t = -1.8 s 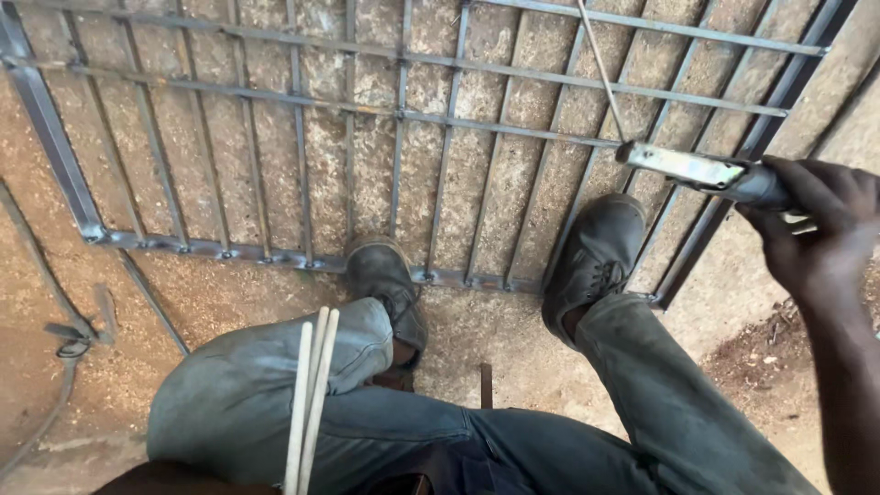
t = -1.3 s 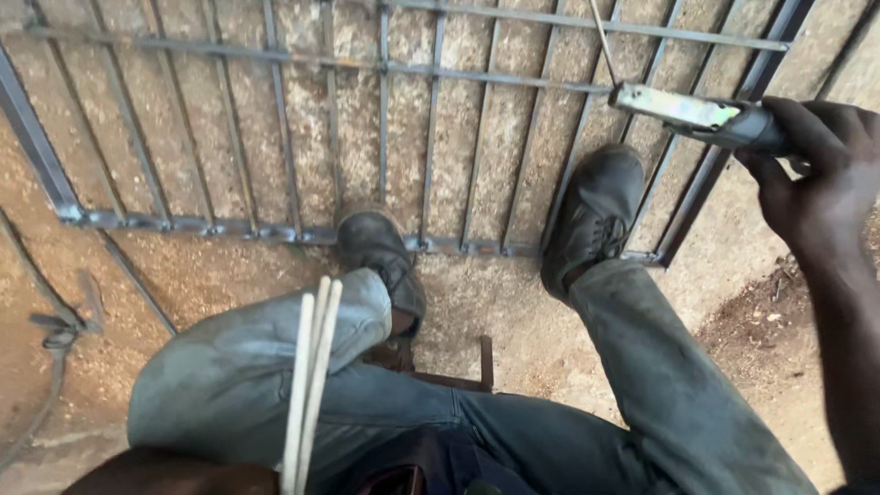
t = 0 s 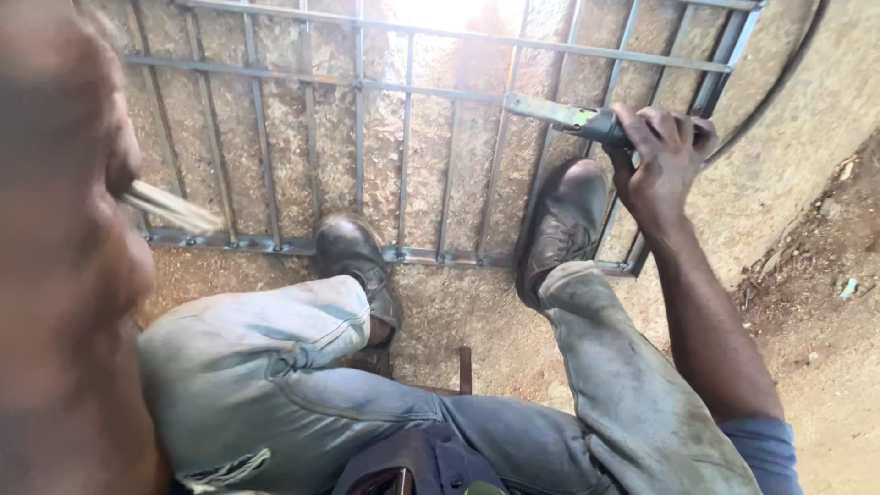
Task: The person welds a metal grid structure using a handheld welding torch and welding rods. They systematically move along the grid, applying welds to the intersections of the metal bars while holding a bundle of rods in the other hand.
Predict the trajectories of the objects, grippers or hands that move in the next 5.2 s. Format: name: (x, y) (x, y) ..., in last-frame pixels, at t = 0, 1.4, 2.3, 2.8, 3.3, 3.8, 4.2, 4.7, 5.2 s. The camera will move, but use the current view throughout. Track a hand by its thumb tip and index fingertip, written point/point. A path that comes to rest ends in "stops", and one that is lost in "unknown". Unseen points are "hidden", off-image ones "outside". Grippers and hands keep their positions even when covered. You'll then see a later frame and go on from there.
welding torch (electrode holder): (594, 124) (579, 115) (560, 168) (565, 163) (564, 162) (563, 163) (563, 163) (562, 198) (560, 197)
bundle of welding rods: (158, 203) (283, 91) (280, 98) (280, 102) (281, 106) (268, 105) (263, 115) (265, 111) (258, 117)
left hand: (106, 138)/(130, 190) (293, 122)/(290, 88) (307, 99)/(292, 86) (298, 110)/(297, 79) (306, 110)/(295, 95) (302, 105)/(281, 93) (302, 116)/(288, 103) (303, 110)/(293, 91) (297, 116)/(292, 85)
right hand: (618, 138)/(620, 112) (588, 136)/(601, 99) (577, 191)/(585, 154) (571, 188)/(585, 152) (583, 178)/(584, 150) (602, 179)/(583, 148) (584, 183)/(584, 148) (585, 214)/(587, 182) (582, 215)/(584, 183)

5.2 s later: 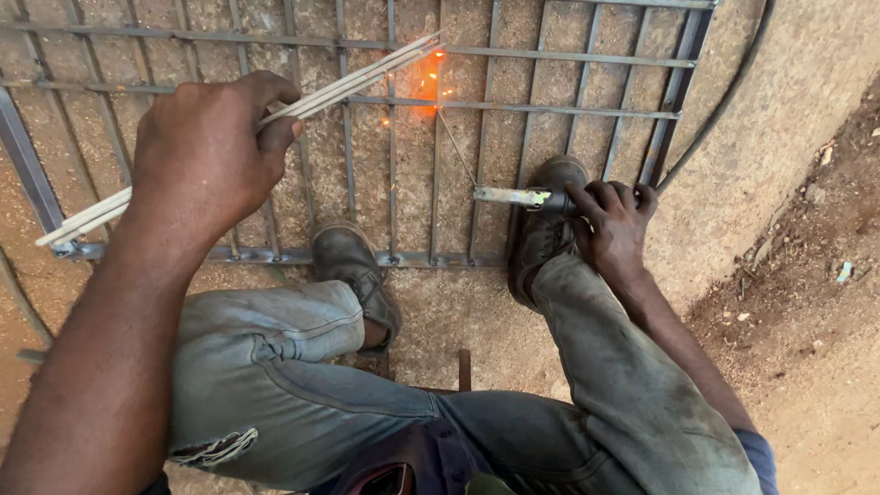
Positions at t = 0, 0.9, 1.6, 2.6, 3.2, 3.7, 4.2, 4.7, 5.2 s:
welding torch (electrode holder): (550, 199) (551, 200) (552, 197) (625, 144) (635, 124) (628, 120) (644, 161) (822, 99) (659, 129)
bundle of welding rods: (253, 132) (255, 137) (257, 138) (254, 111) (226, 83) (247, 83) (223, 141) (241, 187) (166, 93)
left hand: (289, 129)/(284, 102) (295, 137)/(289, 111) (300, 131)/(294, 105) (278, 112)/(279, 78) (255, 75)/(257, 31) (269, 84)/(267, 36) (233, 152)/(233, 105) (247, 202)/(256, 157) (179, 96)/(178, 66)
right hand: (573, 215)/(572, 184) (576, 214)/(568, 185) (587, 205)/(568, 182) (643, 164)/(652, 137) (650, 144)/(659, 116) (641, 136)/(654, 110) (659, 178)/(669, 153) (825, 164)/(830, 126) (682, 148)/(698, 120)

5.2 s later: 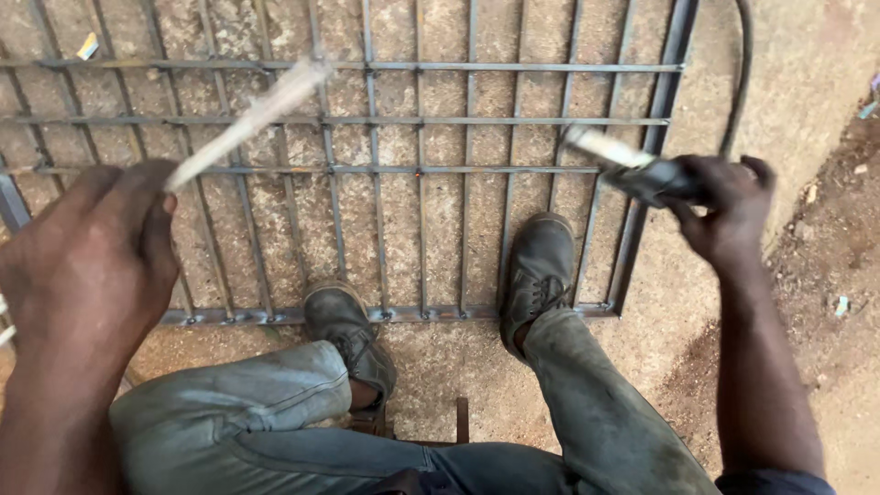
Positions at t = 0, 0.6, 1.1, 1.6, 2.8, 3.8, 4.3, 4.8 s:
welding torch (electrode holder): (643, 172) (606, 178) (606, 176) (603, 173) (604, 169) (594, 214) stops
bundle of welding rods: (154, 197) (247, 188) (268, 182) (274, 174) (281, 171) (278, 173) (282, 171) (286, 182)
left hand: (167, 197)/(165, 170) (277, 189)/(262, 166) (304, 191)/(287, 173) (306, 179)/(282, 159) (311, 174)/(298, 160) (310, 170)/(295, 157) (314, 173)/(300, 157) (310, 186)/(293, 167)
right hand: (667, 190)/(681, 163) (622, 196)/(635, 173) (621, 187)/(631, 171) (620, 188)/(634, 167) (618, 183)/(633, 165) (614, 224)/(619, 205) stops

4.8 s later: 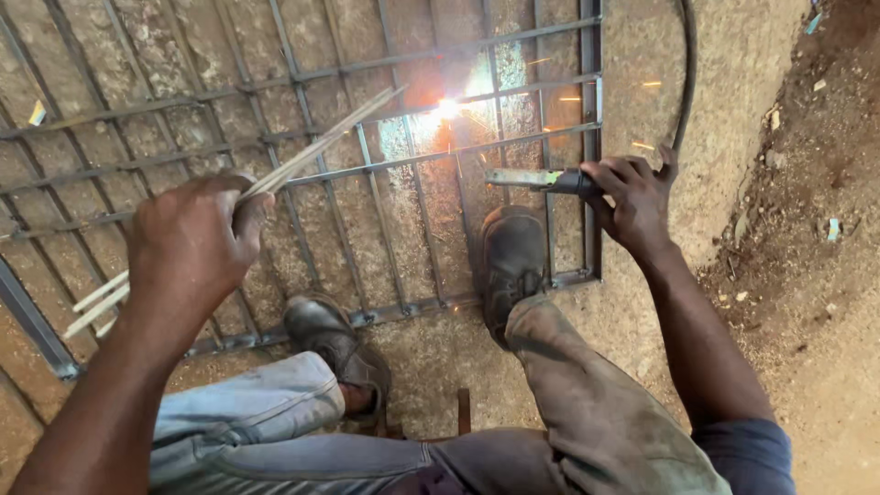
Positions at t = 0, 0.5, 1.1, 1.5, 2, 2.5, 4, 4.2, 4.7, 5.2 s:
welding torch (electrode holder): (562, 180) (560, 180) (572, 209) (582, 205) (573, 209) (574, 209) (570, 205) (569, 206) (567, 207) (588, 152)
bundle of welding rods: (241, 206) (236, 212) (235, 205) (239, 205) (245, 215) (254, 218) (259, 212) (261, 211) (262, 207) (262, 195)
left hand: (264, 206)/(246, 191) (260, 208)/(246, 200) (258, 205)/(235, 193) (260, 205)/(238, 192) (268, 211)/(249, 203) (280, 220)/(260, 204) (288, 219)/(265, 197) (285, 219)/(263, 200) (281, 214)/(265, 195) (283, 199)/(270, 185)
right hand: (585, 189)/(584, 169) (578, 192)/(581, 165) (597, 217)/(596, 195) (612, 207)/(608, 194) (598, 214)/(593, 195) (599, 216)/(593, 194) (592, 211)/(591, 192) (591, 212)/(590, 192) (593, 206)/(589, 189) (605, 164)/(616, 148)

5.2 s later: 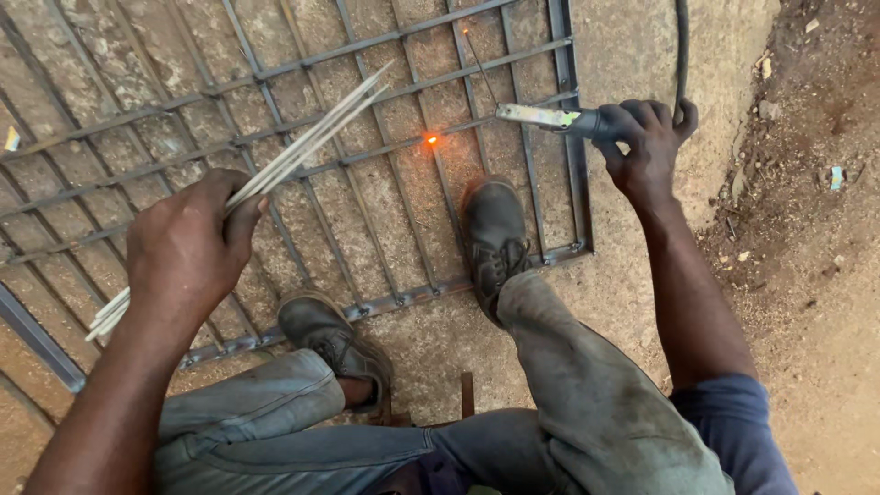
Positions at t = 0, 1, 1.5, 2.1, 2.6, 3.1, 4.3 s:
welding torch (electrode holder): (575, 122) (584, 113) (584, 111) (585, 108) (585, 106) (585, 104) (579, 159)
bundle of welding rods: (239, 201) (237, 185) stops
left hand: (261, 203)/(247, 190) (253, 192)/(238, 184) (253, 195)/(240, 187) (251, 195)/(240, 184) (252, 193)/(239, 187) (253, 193)/(241, 187) (247, 191)/(229, 184)
right hand: (594, 133)/(603, 115) (595, 134)/(612, 103) (595, 128)/(612, 97) (595, 122)/(612, 96) (592, 120)/(609, 92) (591, 115)/(611, 91) (591, 177)/(605, 152)

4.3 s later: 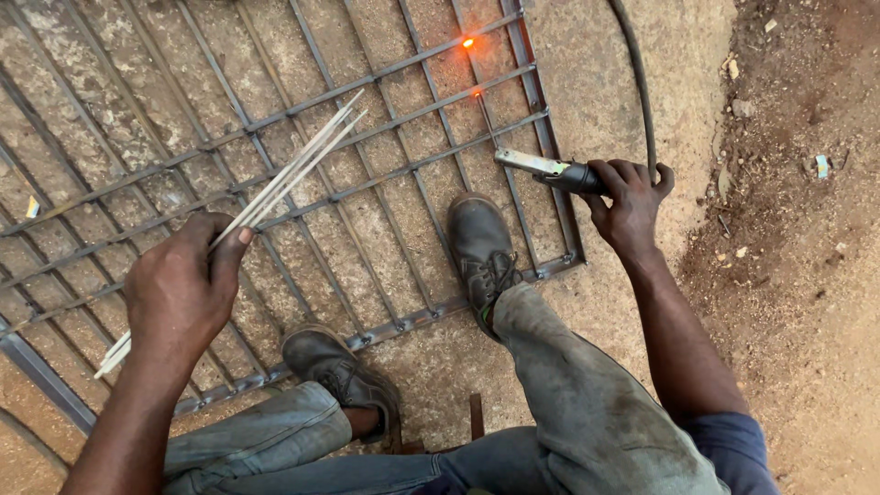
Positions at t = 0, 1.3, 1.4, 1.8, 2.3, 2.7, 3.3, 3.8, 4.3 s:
welding torch (electrode holder): (567, 173) (566, 169) (565, 168) (565, 166) (565, 166) (583, 206) (583, 197) stops
right hand: (580, 190)/(591, 164) (581, 190)/(591, 163) (579, 190)/(593, 161) (583, 187)/(590, 159) (582, 189)/(590, 161) (603, 220)/(609, 194) (606, 212)/(609, 191) stops

